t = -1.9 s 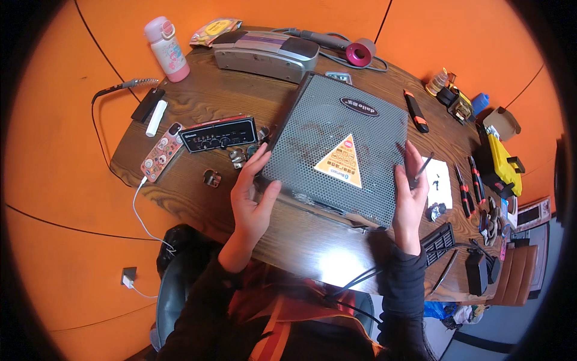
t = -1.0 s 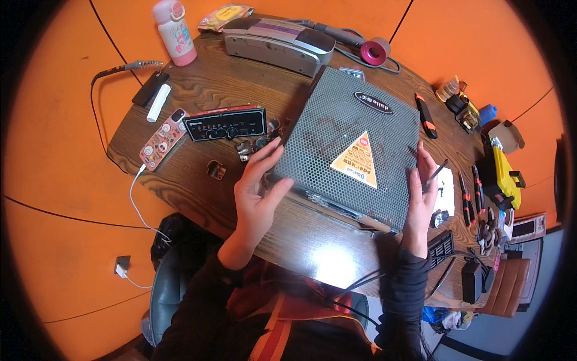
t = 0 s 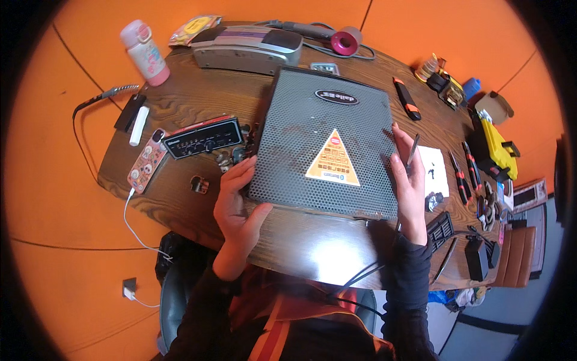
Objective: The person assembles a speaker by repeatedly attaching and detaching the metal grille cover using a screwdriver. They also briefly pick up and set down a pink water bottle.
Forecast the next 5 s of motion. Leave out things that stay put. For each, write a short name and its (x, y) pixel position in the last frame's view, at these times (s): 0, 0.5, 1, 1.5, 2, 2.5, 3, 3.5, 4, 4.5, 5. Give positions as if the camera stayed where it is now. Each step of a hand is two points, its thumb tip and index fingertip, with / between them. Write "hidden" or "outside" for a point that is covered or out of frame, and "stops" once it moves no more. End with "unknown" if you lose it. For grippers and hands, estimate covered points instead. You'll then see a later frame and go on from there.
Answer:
perforated metal speaker grille: (329, 140) (329, 139) (327, 134) (363, 35) (362, 40) (363, 44) (354, 43) (348, 42) (345, 45) (358, 46) (353, 47)
yellow-handled screwdriver: (411, 156) (409, 163) (431, 111) (444, 67) (412, 77) (409, 84) (399, 85) (394, 86) (428, 100) (402, 94) (399, 94)
left hand: (271, 202)/(253, 172) (246, 191)/(232, 161) (267, 189)/(242, 152) (288, 49)/(284, 37) (289, 52)/(288, 37) (285, 54)/(277, 53) (280, 60)/(275, 60) (277, 58)/(274, 66) (278, 58)/(269, 67) (284, 58)/(269, 56) (282, 63)/(263, 68)
right hand: (392, 154)/(396, 128) (391, 162)/(388, 133) (391, 173)/(399, 145) (422, 47)/(424, 39) (394, 76)/(401, 67) (391, 82)/(398, 80) (389, 87)/(395, 78) (390, 86)/(395, 80) (409, 92)/(404, 84) (383, 89)/(386, 84) (383, 90)/(387, 85)

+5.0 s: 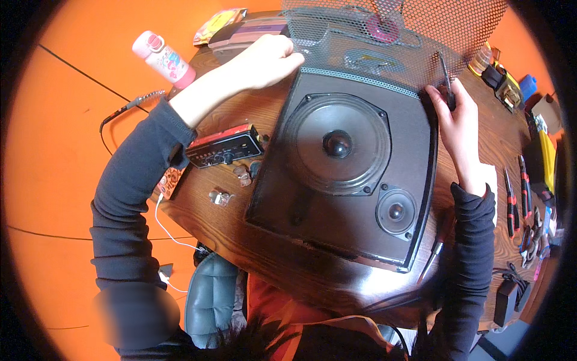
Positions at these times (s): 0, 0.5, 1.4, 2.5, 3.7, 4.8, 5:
perforated metal speaker grille: (388, 34) (387, 42) (369, 92) (363, 135) (349, 149) (363, 159) (372, 160)
yellow-handled screwdriver: (450, 95) (453, 102) hidden (455, 132) (421, 222) (381, 243) (376, 86)
left hand: (302, 60)/(283, 67) (308, 65)/(297, 69) (228, 95)/(254, 110) (259, 136)/(270, 147) (266, 142)/(265, 166) (299, 117)/(298, 102) (313, 93)/(311, 71)
right hand: (430, 89)/(435, 83) (437, 94)/(440, 80) (443, 115)/(438, 102) (455, 123)/(446, 96) (397, 216)/(403, 174) (385, 219)/(357, 189) (354, 95)/(353, 82)

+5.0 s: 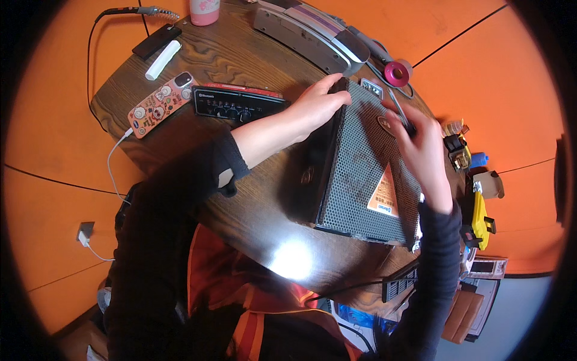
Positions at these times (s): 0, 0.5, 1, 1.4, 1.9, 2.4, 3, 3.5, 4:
yellow-handled screwdriver: (406, 122) (366, 80) (403, 65) (373, 69) (401, 93) (403, 32) (415, 57) (390, 45) (409, 68)
left hand: (347, 98)/(342, 78) (347, 95)/(349, 80) (352, 98)/(351, 80) (351, 103)/(346, 92) (360, 119)/(351, 97) stops
right hand: (390, 119)/(388, 109) (351, 84)/(355, 80) (386, 48)/(380, 63) (355, 63)/(362, 66) (400, 65)/(396, 57) (414, 48)/(395, 47) (381, 49)/(368, 56) (363, 51)/(364, 62) (372, 54)/(377, 67)

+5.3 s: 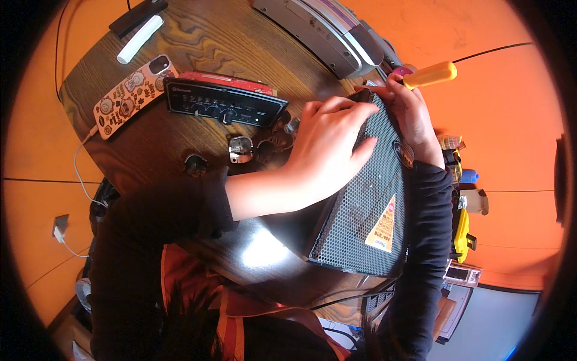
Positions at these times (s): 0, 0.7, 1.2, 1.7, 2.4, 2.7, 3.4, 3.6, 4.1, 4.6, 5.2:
perforated metal speaker grille: (374, 185) (373, 188) (373, 191) (376, 188) (383, 189) (383, 189) (378, 187) (378, 189) (377, 188) (378, 191) (385, 197)
yellow-handled screwdriver: (418, 79) (391, 93) (394, 128) (406, 133) (440, 111) (451, 115) (433, 127) (435, 93) (403, 92) (477, 165) (404, 256)
left hand: (368, 138)/(370, 109) (363, 143)/(365, 113) (367, 142)/(366, 112) (366, 144)/(366, 113) (367, 136)/(367, 105) (365, 134)/(359, 104) (364, 134)/(363, 111) (366, 137)/(365, 114) (364, 137)/(358, 118) (360, 134)/(357, 116) (325, 252)/(363, 205)
right hand: (390, 80)/(381, 80) (380, 80)/(379, 76) (377, 92)/(383, 91) (402, 87)/(402, 92) (429, 95)/(434, 76) (473, 128)/(476, 103) (456, 104)/(457, 105) (481, 66)/(469, 91) (463, 43)/(445, 72) (504, 136)/(486, 140) (372, 266)/(410, 223)

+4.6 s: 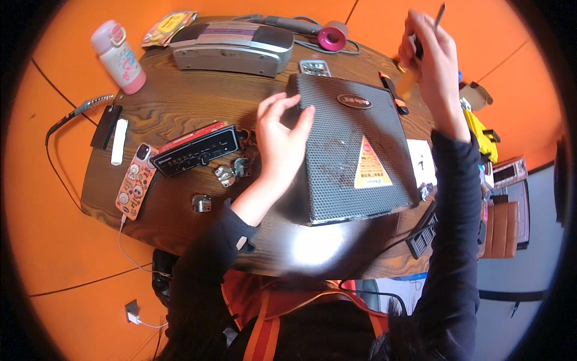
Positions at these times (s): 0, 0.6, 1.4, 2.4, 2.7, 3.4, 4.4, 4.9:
yellow-handled screwdriver: (415, 65) (415, 186) hidden (413, 210) (417, 204) (423, 207) (440, 200) (442, 206)
black speaker cabinet: (347, 149) (350, 150) (339, 153) (341, 159) stops
left hand: (308, 111)/(297, 98) (332, 219)/(332, 165) (276, 202)/(267, 158) (289, 205)/(273, 162) (302, 208)/(286, 167) (327, 216)/(317, 176) (310, 72)/(300, 65) (311, 81)/(293, 64)
right hand: (416, 20)/(407, 38) (390, 211)/(406, 154) (384, 229)/(396, 177) (389, 221)/(398, 179) (399, 214)/(401, 178) (404, 220)/(411, 177) (437, 212)/(428, 172) (428, 223)/(424, 182)

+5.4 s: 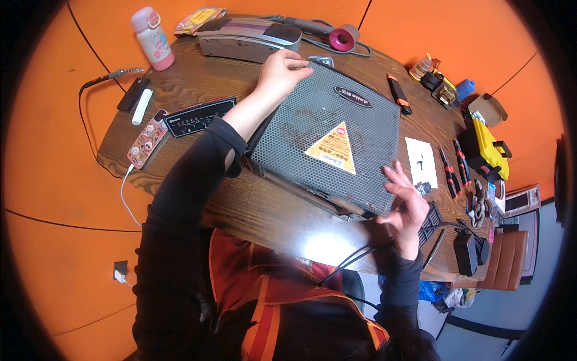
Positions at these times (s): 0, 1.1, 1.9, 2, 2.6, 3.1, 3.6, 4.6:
perforated metal speaker grille: (331, 135) (336, 148) (339, 134) (343, 138) (365, 80) (355, 47) (361, 35) (340, 53)
yellow-handled screwdriver: (403, 207) (404, 168) (407, 181) (407, 184) (410, 198) stops
black speaker cabinet: (325, 144) (330, 157) (324, 145) (325, 147) (325, 152) (326, 154) (324, 151) (328, 156)
left hand: (312, 70)/(299, 58) (285, 81)/(283, 70) (298, 87)/(289, 71) (298, 87)/(291, 72) (283, 85)/(287, 72) (283, 91)/(281, 70) (284, 93)/(282, 70) (281, 97)/(283, 75)
right hand: (370, 226)/(386, 185) (409, 168)/(411, 167) (361, 226)/(357, 173) (365, 226)/(366, 176) (443, 107)/(426, 86) outside/(408, 1) outside (378, 12)/outside

